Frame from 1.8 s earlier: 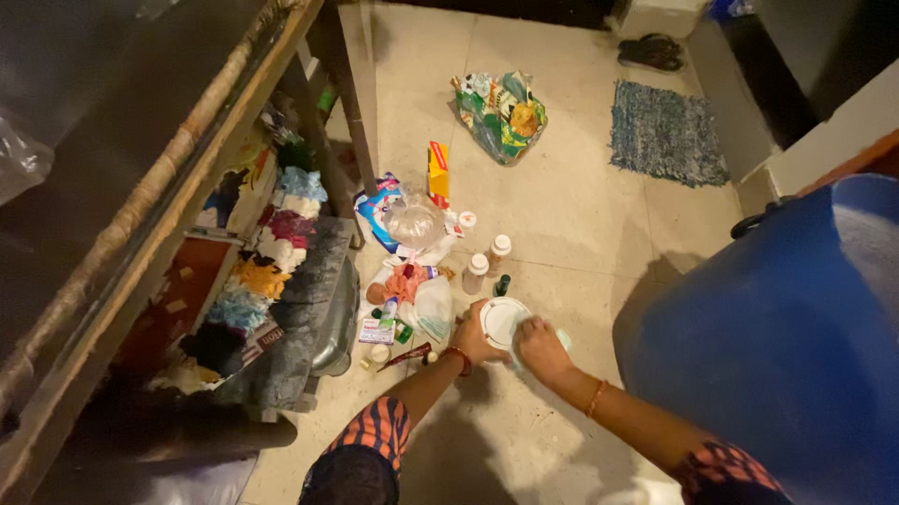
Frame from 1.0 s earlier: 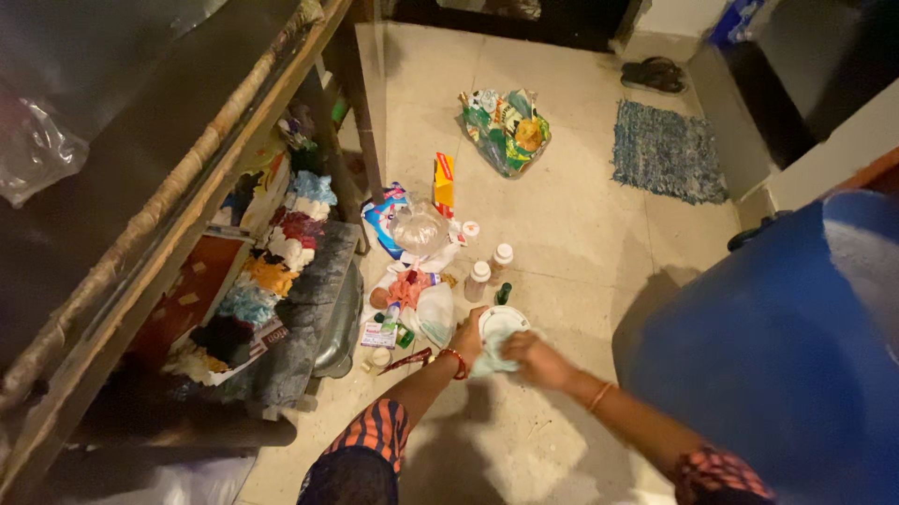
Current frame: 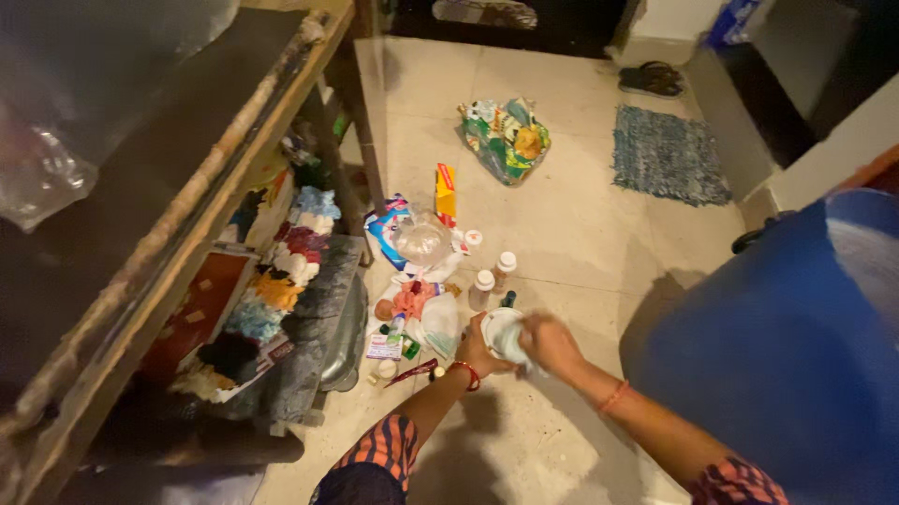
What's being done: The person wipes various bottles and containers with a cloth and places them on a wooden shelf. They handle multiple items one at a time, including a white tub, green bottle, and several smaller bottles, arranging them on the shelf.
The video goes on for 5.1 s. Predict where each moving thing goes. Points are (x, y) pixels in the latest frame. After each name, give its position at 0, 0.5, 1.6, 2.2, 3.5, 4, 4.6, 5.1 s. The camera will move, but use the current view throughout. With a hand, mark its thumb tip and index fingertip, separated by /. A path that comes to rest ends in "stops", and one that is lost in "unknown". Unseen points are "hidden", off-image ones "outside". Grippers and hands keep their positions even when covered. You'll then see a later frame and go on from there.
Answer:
white lidded tub: (501, 337) (504, 341) (528, 288) (464, 211) (451, 219) (525, 268) (497, 242) (458, 230)
pale green cloth: (517, 345) (530, 347) (559, 228) (483, 248) (510, 259) (585, 238) (574, 277) (517, 207)
left hand: (513, 366)/(481, 311) (508, 368)/(486, 310) (535, 292)/(459, 214) (465, 219)/(394, 171) (476, 235)/(396, 166) (538, 278)/(466, 205) (499, 255)/(435, 154) (476, 236)/(404, 180)
right hand: (524, 336)/(521, 326) (547, 368)/(535, 365) (571, 216)/(539, 210) (494, 230)/(543, 166) (531, 219)/(540, 183) (566, 157)/(514, 158) (521, 214)/(484, 209) (497, 237)/(545, 187)

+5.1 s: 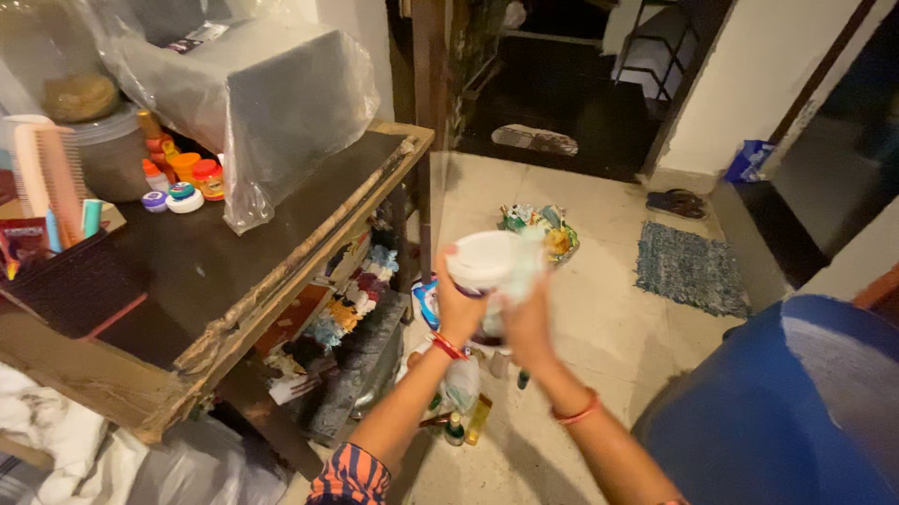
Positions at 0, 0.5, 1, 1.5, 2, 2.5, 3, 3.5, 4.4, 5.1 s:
white lidded tub: (486, 281) (493, 292) (510, 286) (490, 279) (481, 263) (475, 266) (473, 273) (394, 129) (310, 147) (310, 147)
pale green cloth: (524, 267) (538, 271) (542, 344) (531, 281) (543, 306) (552, 266) (493, 370) (530, 327) (537, 333) (526, 312)
green bottle with gold cap: (455, 429) (455, 429) (455, 429) (455, 429) (455, 429) (455, 429) (455, 429) (455, 429) (455, 429) (508, 356)
left hand: (499, 289)/(455, 246) (506, 288)/(459, 251) (501, 291)/(443, 228) (512, 295)/(464, 250) (474, 266)/(425, 244) (484, 283)/(419, 250) (494, 300)/(430, 254) (434, 151)/(345, 112) (452, 393)/(468, 361) (518, 333)/(521, 332)
right hand: (509, 284)/(544, 257) (534, 279)/(521, 266) (549, 275)/(526, 270) (529, 274)/(530, 247) (547, 261)/(505, 245) (548, 274)/(527, 256) (518, 285)/(476, 316) (528, 285)/(511, 300) (562, 328)/(566, 315) (535, 301)/(526, 285)

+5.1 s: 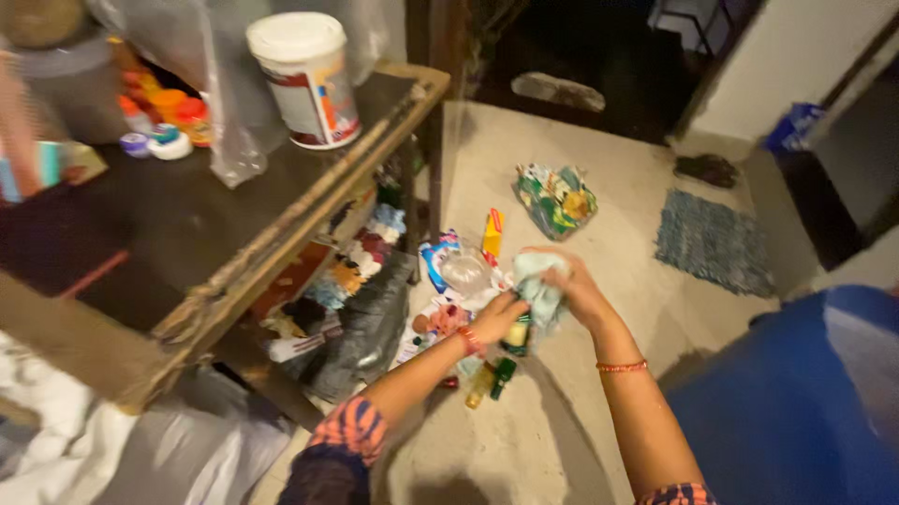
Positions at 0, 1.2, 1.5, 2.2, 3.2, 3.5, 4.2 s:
pale green cloth: (539, 285) (592, 243) (530, 263) (572, 249) (590, 258) (630, 252) (542, 248)
green bottle with gold cap: (517, 331) (554, 290) (501, 236) (536, 278) (554, 276) (572, 265) (529, 231)
left hand: (527, 304)/(530, 303) (560, 323)/(553, 314) (511, 264)/(494, 240) (548, 301)/(540, 271) (557, 299)/(540, 253) (577, 288)/(546, 262) (515, 237)/(539, 233)
right hand: (550, 273)/(541, 255) (601, 239)/(564, 240) (538, 278)/(547, 276) (537, 265)/(548, 226) (557, 245)/(547, 232) (605, 231)/(583, 237) (544, 255)/(569, 218)

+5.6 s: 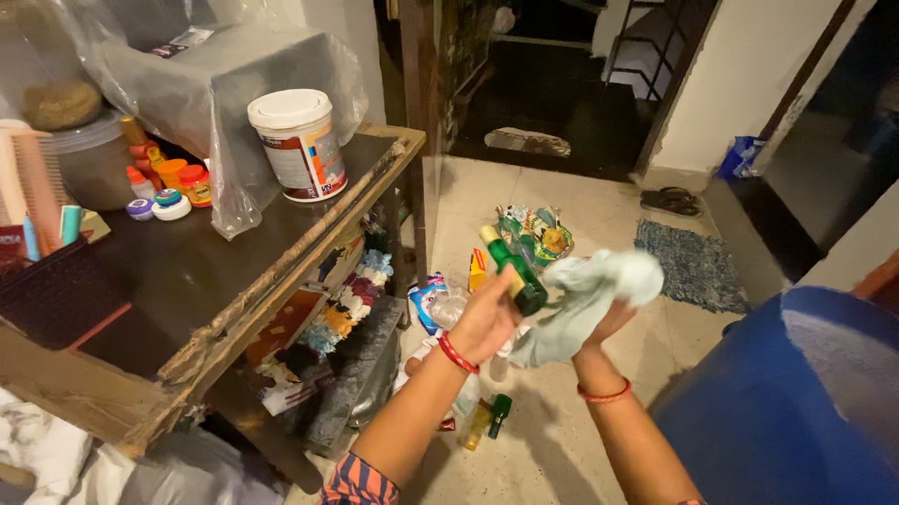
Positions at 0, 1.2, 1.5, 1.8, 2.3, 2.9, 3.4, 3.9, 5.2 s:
pale green cloth: (593, 297) (569, 285) (561, 280) (548, 283) (576, 280) (585, 315) (545, 270) (572, 254) (524, 311)
green bottle with gold cap: (515, 274) (502, 273) (268, 165) (243, 192) (232, 201) stops
white-capped powder bottle: (499, 365) (499, 365) (499, 365) (499, 365) (499, 365) (511, 351) (535, 301) (496, 258) (480, 248)
left hand: (509, 274)/(529, 274) (520, 299)/(496, 265) (286, 193)/(252, 163) (279, 217)/(214, 181) (466, 307)/(458, 272) (528, 359)/(513, 343) (549, 315)/(530, 295) (518, 276)/(498, 254) (487, 276)/(453, 251)
right hand: (576, 269)/(585, 257) (591, 255)/(584, 250) (565, 258)/(567, 243) (560, 254)/(557, 242) (579, 252)/(573, 246) (578, 291)/(587, 273) (539, 269)/(546, 256) (572, 232)/(568, 222) (511, 282)/(526, 271)

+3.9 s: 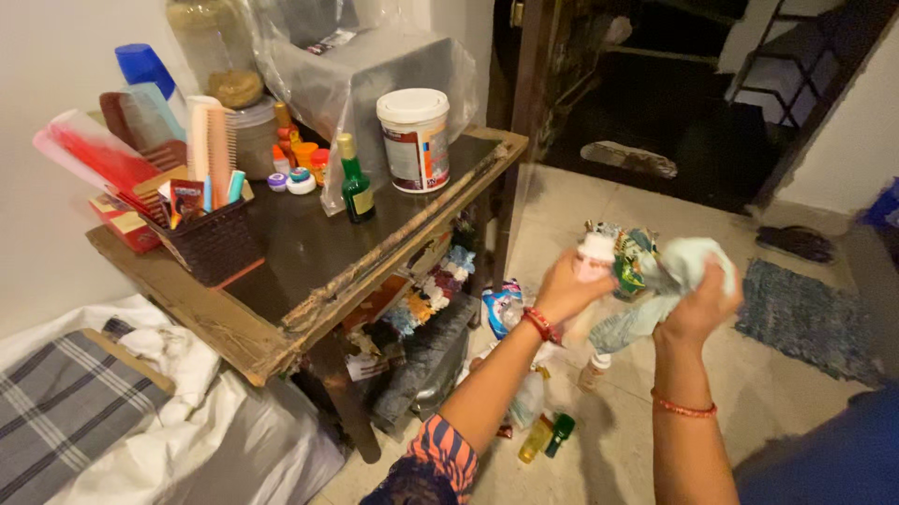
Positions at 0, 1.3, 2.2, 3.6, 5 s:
pale green cloth: (674, 283) (604, 334) (725, 280) (614, 355) (575, 338)
white-capped powder bottle: (590, 274) (577, 260) (657, 294) (571, 261) (575, 272)
left hand: (606, 296)/(588, 271) (574, 290)/(544, 260) (651, 329)/(629, 278) (547, 265)/(564, 263) (560, 266)/(583, 280)
right hand: (678, 261)/(676, 251) (596, 302)/(612, 294) (701, 256)/(699, 247) (627, 315)/(621, 285) (579, 347)/(589, 316)

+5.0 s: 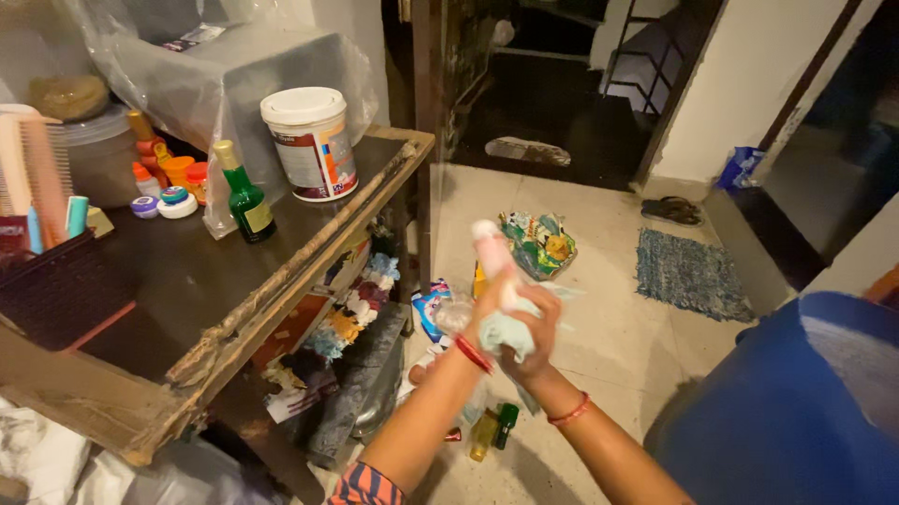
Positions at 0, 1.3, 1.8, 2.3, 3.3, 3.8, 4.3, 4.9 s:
pale green cloth: (507, 330) (552, 278) (558, 254) (487, 307) (550, 298) (589, 318) (552, 274) (525, 276)
white-capped powder bottle: (496, 264) (535, 302) (530, 274) (300, 180) stops
white-capped powder bottle: hidden hidden (527, 362) (527, 362) (527, 362) (531, 348) (545, 331) (494, 298)
left hand: (482, 260)/(506, 270) (541, 329)/(522, 300) (548, 290)/(514, 278) (325, 171)/(288, 158) (487, 374)/(476, 348) (539, 354)/(530, 341) (540, 309)/(541, 292) (505, 308)/(483, 279)
right hand: (511, 337)/(516, 305) (549, 262)/(539, 261) (562, 268)/(538, 260) (505, 279)/(489, 273) (556, 273)/(558, 262) (593, 304)/(588, 290) (549, 276)/(555, 264) (519, 277)/(532, 266)

